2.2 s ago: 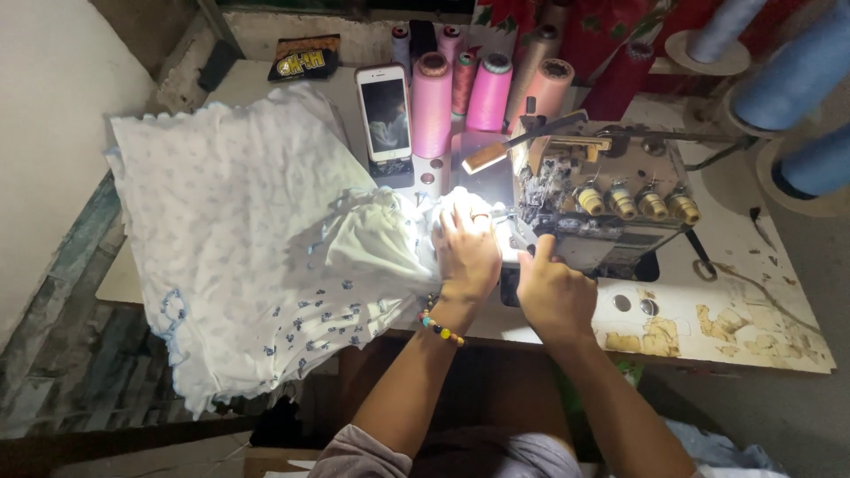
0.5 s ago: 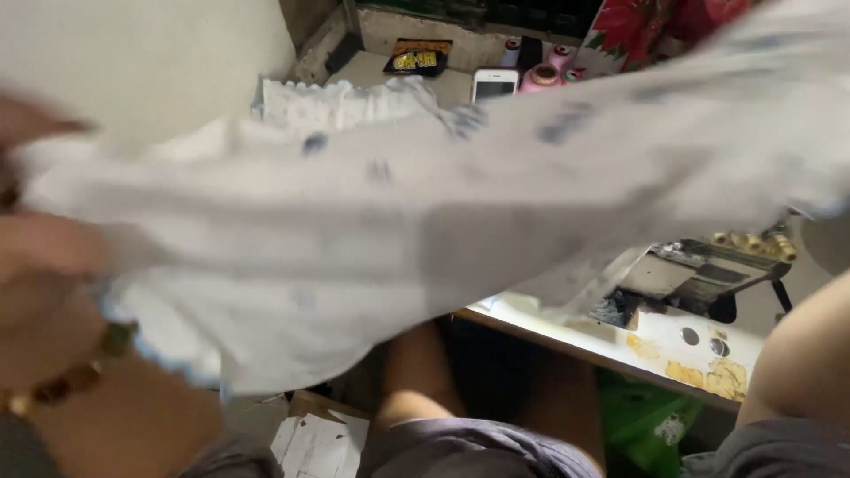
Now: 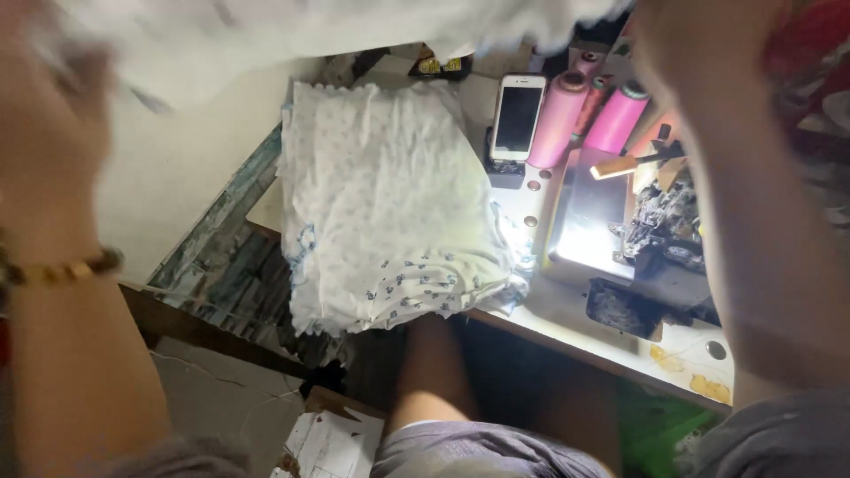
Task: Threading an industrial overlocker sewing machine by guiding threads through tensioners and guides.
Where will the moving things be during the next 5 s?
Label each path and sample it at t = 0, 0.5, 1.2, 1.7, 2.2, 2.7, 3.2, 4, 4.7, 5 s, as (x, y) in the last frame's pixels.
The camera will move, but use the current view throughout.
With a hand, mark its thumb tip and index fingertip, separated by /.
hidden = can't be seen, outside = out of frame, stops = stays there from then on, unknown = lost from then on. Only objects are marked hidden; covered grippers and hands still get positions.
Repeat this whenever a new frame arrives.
white floral garment with blue trim: (332, 27) (380, 208) stops
white floral garment with blue trim: hidden hidden outside outside outside (644, 475) (549, 398) (565, 392) (545, 394) (534, 385)
pink-handled thread snips: hidden (613, 338) outside outside outside outside (578, 428) (581, 423) (581, 407) (581, 394)
left hand: (107, 27)/(46, 2) (355, 360)/(349, 344) (512, 459)/(513, 433) (548, 465)/(560, 442) outside/(717, 476) outside/(621, 445) (530, 372)/(533, 360) (542, 402)/(545, 361) (551, 397)/(553, 387) (534, 400)/(533, 400)
right hand: (691, 11)/(679, 28) (615, 342)/(613, 325) outside outside outside outside/(678, 473) (536, 439)/(545, 397) (545, 409)/(558, 400) (549, 409)/(545, 404) (543, 400)/(554, 406)

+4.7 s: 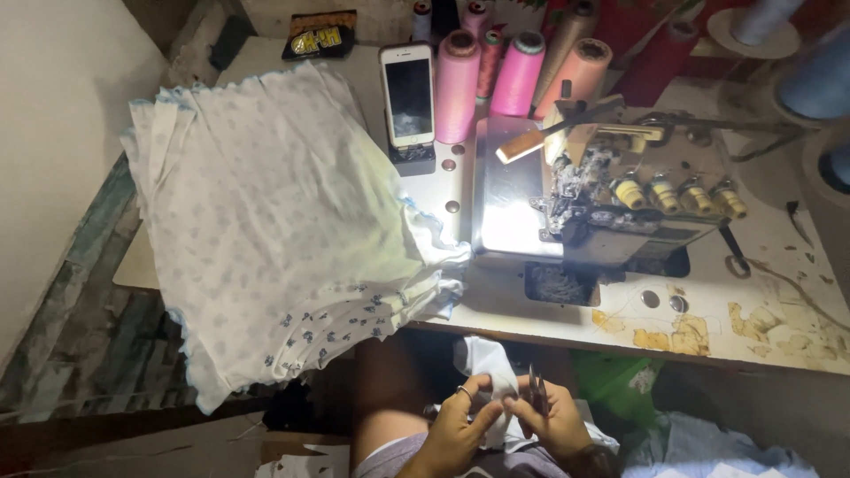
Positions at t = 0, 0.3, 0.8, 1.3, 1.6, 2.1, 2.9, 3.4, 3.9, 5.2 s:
white floral garment with blue trim: (498, 392) (492, 390) (390, 411) (462, 284) (463, 286) (456, 270) (465, 269) (467, 266) (469, 260) (374, 257)
pink-handled thread snips: (537, 392) (533, 381) (649, 346) (592, 374) (569, 311) (557, 293) (559, 297) (557, 295) (556, 294) (522, 238)
left hand: (503, 402)/(504, 385) (488, 405)/(486, 405) (228, 447)/(128, 444) (504, 208)/(508, 189) (521, 220)/(529, 208) (538, 221)/(546, 192) (534, 186)/(527, 166) (501, 193)/(498, 163) (521, 189)/(522, 157) (439, 265)/(465, 225)
right hand: (506, 402)/(502, 396) (498, 397)/(510, 400) (600, 337)/(593, 352) (569, 359)/(564, 358) (578, 293)/(556, 276) (561, 278)/(543, 257) (553, 280)/(539, 262) (556, 281)/(541, 260) (554, 279)/(541, 260) (511, 249)/(537, 237)

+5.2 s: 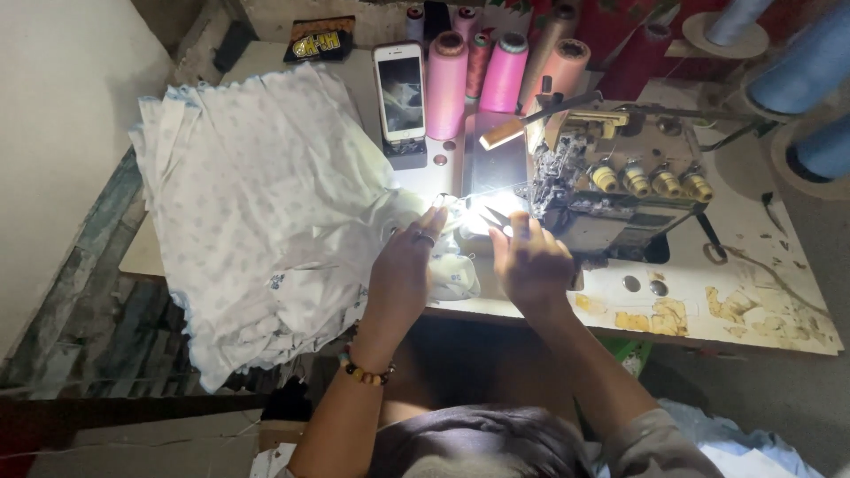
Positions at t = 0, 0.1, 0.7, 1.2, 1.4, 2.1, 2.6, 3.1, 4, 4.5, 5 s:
white floral garment with blue trim: (365, 246) (365, 246) (363, 245) (356, 227) (316, 238) (334, 245) stops
pink-handled thread snips: (502, 223) (498, 220) (489, 217) (489, 249) (522, 276) (714, 189) (726, 203) (771, 224) (559, 204) (563, 224) (578, 297)
light blue thread strand: hidden hidden hidden hidden hidden (569, 345) (569, 345) (569, 345) (550, 178) (547, 192) (550, 245)
left hand: (423, 247)/(446, 208) (423, 249)/(447, 210) (419, 257)/(443, 216) (318, 215)/(313, 167) (391, 198)/(379, 153) (518, 222)/(513, 190) (512, 206)/(509, 178) (514, 198)/(507, 169) (513, 199)/(507, 185) (511, 202)/(505, 178) (519, 212)/(539, 190)
right hand: (492, 234)/(516, 222) (487, 232)/(510, 219) (483, 231)/(503, 220) (485, 263)/(503, 254) (520, 283)/(526, 265) (698, 198)/(685, 197) (692, 214)/(695, 218) (734, 214)/(757, 203) (542, 181)/(552, 179) (538, 211)/(537, 212) (551, 284)/(551, 283)

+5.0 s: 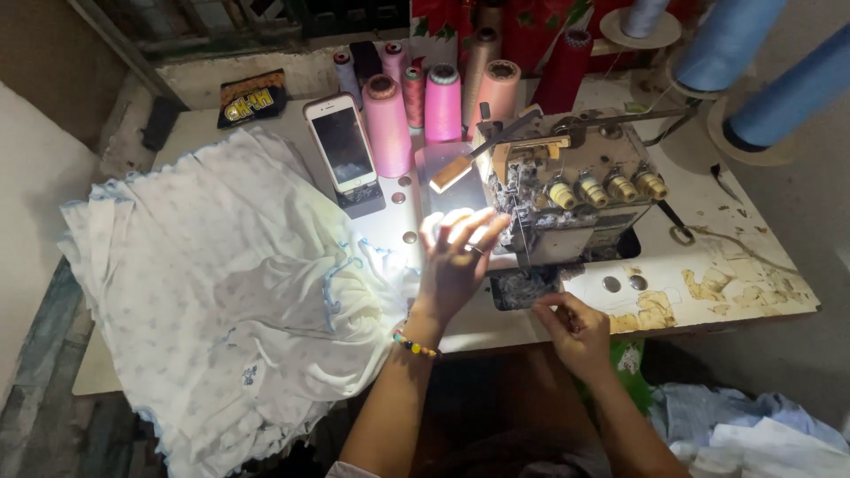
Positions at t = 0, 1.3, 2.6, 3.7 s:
pink-handled thread snips: (567, 316) (642, 285) (577, 304) (546, 308)
light blue thread strand: (527, 266) (565, 241) (526, 290) (512, 285)
left hand: (489, 242)/(504, 219) (531, 238)/(539, 210) (501, 293)/(498, 299) (514, 296)/(514, 300)
right hand: (537, 307)/(537, 306) (611, 281)/(609, 263) (554, 309)/(562, 302) (532, 316)/(546, 306)

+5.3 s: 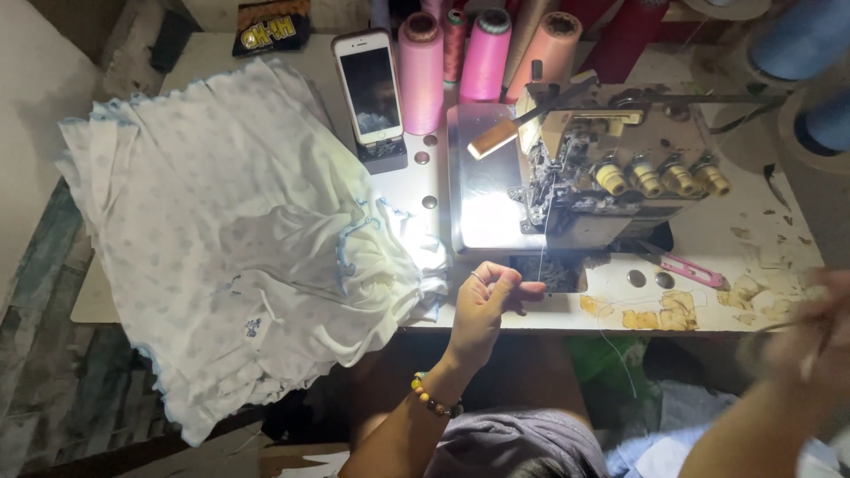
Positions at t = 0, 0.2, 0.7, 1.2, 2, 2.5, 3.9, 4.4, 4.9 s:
metal tweezers with cord: (804, 325) (606, 317) (571, 306) (603, 302) (565, 230) (558, 228) (492, 187) (498, 191) (481, 182)
light blue thread strand: (543, 252) (541, 252) (543, 250) (532, 234) (517, 201) (518, 202) (515, 190) (518, 194) (510, 187)
left hand: (514, 271)/(515, 281) (518, 266)/(520, 276) (519, 261)/(522, 272) (538, 283)/(521, 240) (493, 234)/(488, 217) (492, 233)/(488, 218) (494, 169)/(488, 166) (490, 183)/(491, 167) (482, 181)/(477, 154)
right hand: (824, 295)/(815, 282) (587, 311)/(594, 320) (544, 302)/(559, 304) (562, 286)/(581, 290) (552, 214)/(556, 228) (546, 215)/(548, 227) (496, 288)/(510, 274) stops

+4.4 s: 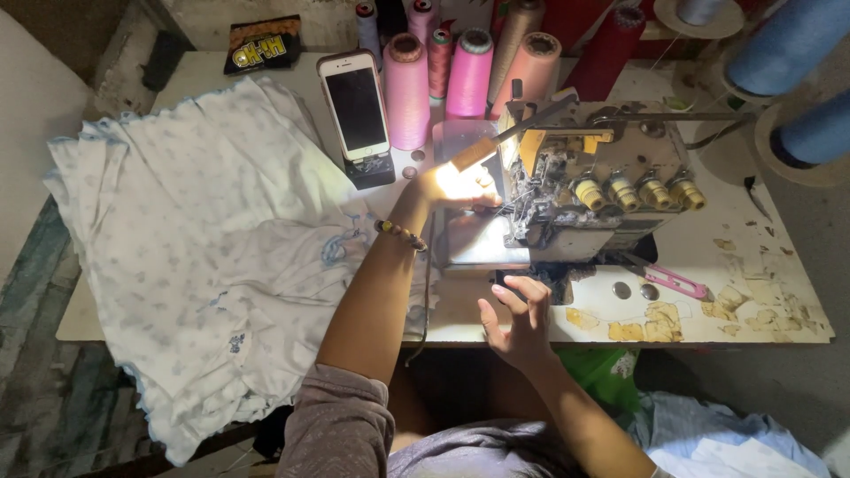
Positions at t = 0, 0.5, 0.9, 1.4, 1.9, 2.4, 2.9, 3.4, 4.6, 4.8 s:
metal tweezers with cord: (483, 206) (468, 197) (433, 185) (414, 170) hidden hidden hidden hidden hidden hidden
overlocker front cover: (579, 243) (579, 243) (579, 243) (579, 243) (597, 244) (613, 248) (617, 337) stops
light blue thread strand: (502, 210) (495, 202) (476, 193) (466, 184) (477, 197) stops
left hand: (475, 199)/(475, 183) (467, 197)/(462, 171) (413, 184)/(413, 181) (408, 170)/(396, 168) (504, 211)/(443, 171) (483, 204)/(438, 171) (481, 201)/(439, 164) (479, 200)/(436, 164) (468, 199)/(430, 167) (469, 200)/(431, 167)
right hand: (480, 304)/(494, 291) (482, 303)/(495, 290) (484, 299)/(497, 283) (500, 287)/(507, 275) (555, 235)/(625, 218) (553, 236)/(625, 214) (645, 250)/(686, 233) (691, 187)/(676, 173) (540, 238)/(547, 232) (540, 235)/(543, 233)

